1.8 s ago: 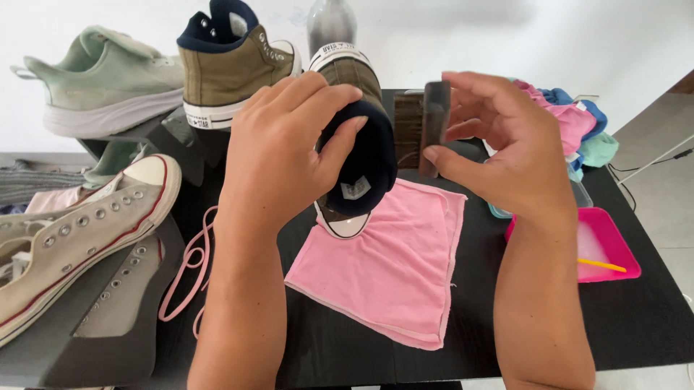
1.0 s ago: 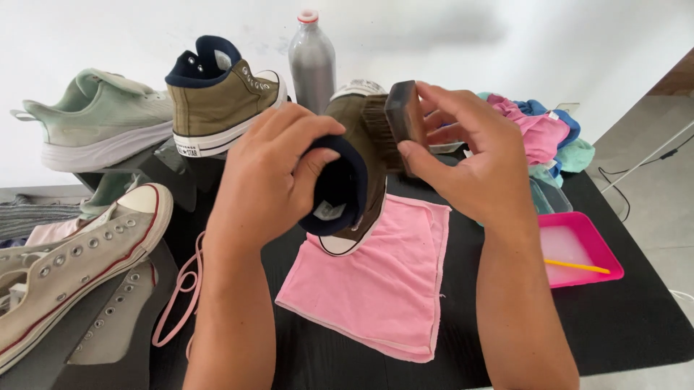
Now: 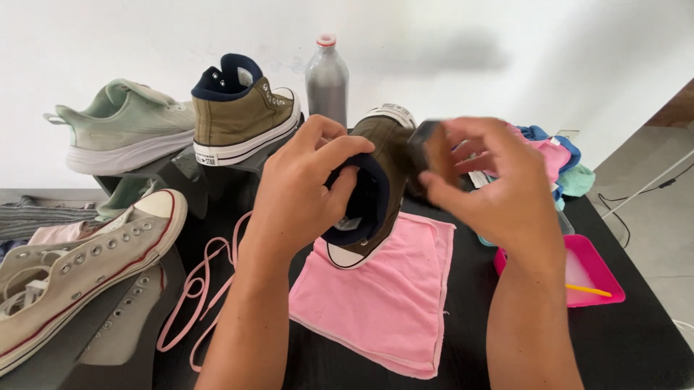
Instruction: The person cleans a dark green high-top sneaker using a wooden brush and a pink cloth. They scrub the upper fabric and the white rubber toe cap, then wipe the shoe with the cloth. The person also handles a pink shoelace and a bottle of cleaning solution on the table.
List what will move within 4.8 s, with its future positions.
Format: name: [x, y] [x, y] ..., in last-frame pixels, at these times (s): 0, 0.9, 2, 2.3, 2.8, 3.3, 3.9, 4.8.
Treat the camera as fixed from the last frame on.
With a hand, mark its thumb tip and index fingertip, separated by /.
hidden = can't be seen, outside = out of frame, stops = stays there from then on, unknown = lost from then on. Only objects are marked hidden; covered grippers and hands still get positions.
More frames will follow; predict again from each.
dark green high-top sneaker: [369, 188] [352, 182] [345, 180] [360, 184] [362, 184] [359, 182] [352, 182] [366, 187]
wooden brush with dark bristles: [425, 158] [409, 174] [392, 175] [417, 157] [428, 176] [402, 230] [434, 137] [451, 156]
left hand: [345, 165]/[366, 148] [326, 161]/[327, 151] [321, 153]/[324, 143] [337, 164]/[347, 154] [337, 163]/[347, 153] [339, 160]/[346, 147] [341, 164]/[343, 153] [327, 163]/[338, 150]
right hand: [426, 178]/[442, 128] [390, 197]/[406, 149] [394, 189]/[398, 155] [412, 171]/[414, 139] [412, 194]/[418, 164] [391, 253]/[404, 230] [455, 145]/[481, 115] [440, 159]/[453, 114]

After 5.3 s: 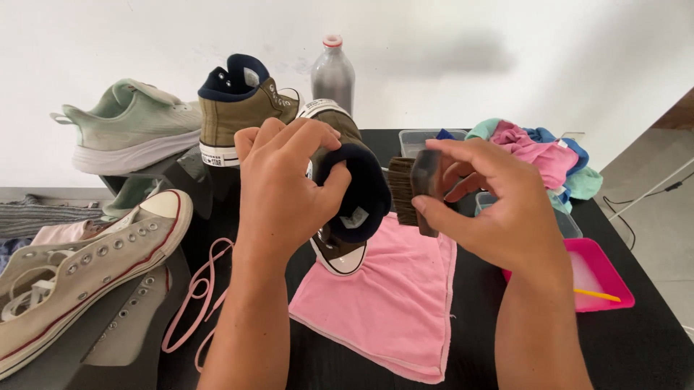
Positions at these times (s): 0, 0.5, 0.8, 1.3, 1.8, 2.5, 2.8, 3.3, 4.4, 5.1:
dark green high-top sneaker: [345, 186] [340, 187] [342, 187] [341, 186] [345, 182] [341, 160] [357, 159] [366, 174] [367, 272] [364, 284]
wooden brush with dark bristles: [418, 193] [388, 231] [399, 232] [379, 242] [466, 170] [420, 147] [429, 149] stops
darker pink wiping cloth: [534, 154] [534, 154] [534, 154] [534, 154] [534, 154] [534, 154] [534, 154] [518, 152] [543, 225] [411, 359]
left hand: [332, 162]/[332, 156] [325, 157]/[324, 147] [331, 159]/[329, 148] [327, 154]/[326, 146] [335, 154]/[333, 147] [337, 153]/[338, 144] [346, 155]/[352, 146] [356, 138]/[364, 130] [367, 188]/[366, 176] [350, 294]/[358, 306]
right hand: [421, 201]/[425, 144] [386, 250]/[376, 214] [399, 249]/[386, 214] [384, 257]/[366, 246] [468, 174]/[468, 143] [418, 146]/[424, 135] [430, 133]/[435, 131] [527, 158]/[534, 149] [598, 183]/[608, 189] [494, 292]/[452, 281]

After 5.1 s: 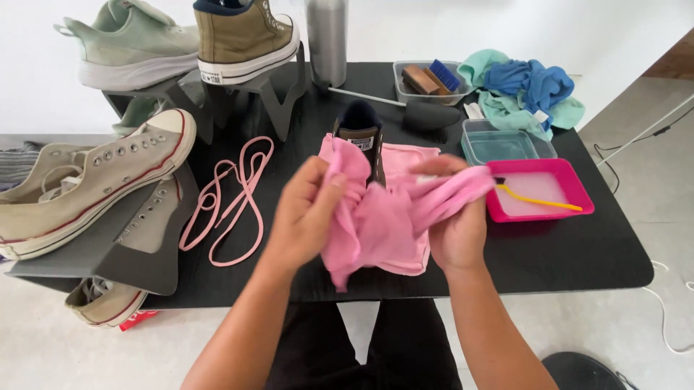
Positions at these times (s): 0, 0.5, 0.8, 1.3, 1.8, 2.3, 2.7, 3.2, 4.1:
darker pink wiping cloth: [385, 214] [329, 250] [314, 242] [361, 235] [365, 235] [349, 200] [349, 200] [354, 168] [366, 147]
left hand: [338, 177]/[345, 189] [308, 203]/[285, 179] [321, 273]/[316, 250] [321, 219]/[318, 201] [247, 249]/[262, 256] [297, 177]/[285, 165] [323, 208]/[324, 196] [302, 139]/[293, 121] [316, 113]/[307, 94]
right hand: [458, 172]/[425, 168] [382, 276]/[356, 256] [357, 288]/[352, 241] [391, 191]/[404, 197] [494, 230]/[484, 232] [431, 177]/[446, 163] [377, 219]/[381, 210] [405, 145]/[418, 135] [417, 104]/[424, 102]

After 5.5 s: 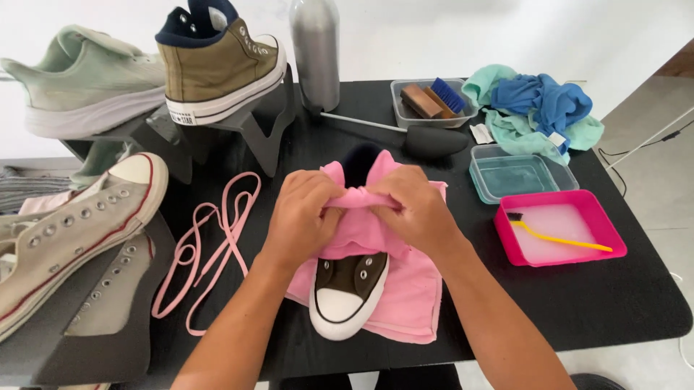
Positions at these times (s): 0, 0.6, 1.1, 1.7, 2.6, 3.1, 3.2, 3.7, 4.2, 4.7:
left hand: [340, 197]/[341, 197] [348, 198]/[349, 196] [348, 233]/[354, 215] [350, 233]/[354, 231] [346, 228]/[349, 210] [350, 264]/[324, 233] [345, 254]/[320, 235] [345, 216]/[347, 201] [354, 245]/[360, 191] [357, 236]/[358, 213]
right hand: [365, 199]/[370, 195] [383, 218]/[393, 172] [407, 200]/[403, 190] [387, 248]/[384, 236] [359, 237]/[360, 193] [368, 230]/[362, 212] [368, 243]/[361, 208] [391, 230]/[392, 163] [362, 242]/[383, 179] [366, 248]/[386, 175]

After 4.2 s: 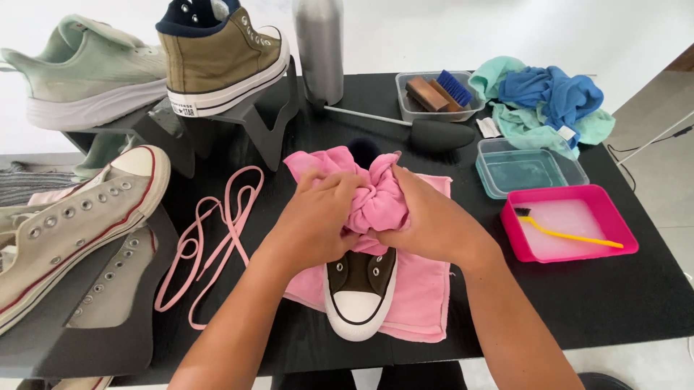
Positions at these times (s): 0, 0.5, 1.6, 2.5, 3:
darker pink wiping cloth: [367, 198] [371, 202] [377, 189] [430, 166] [448, 170]
left hand: [357, 239]/[363, 184] [360, 231]/[361, 207] [364, 193]/[362, 183] [419, 186]/[423, 134] [342, 177]/[338, 157]
right hand: [365, 236]/[387, 172] [369, 242]/[390, 168] [385, 210]/[398, 170] [371, 237]/[388, 167] [422, 192]/[423, 161]

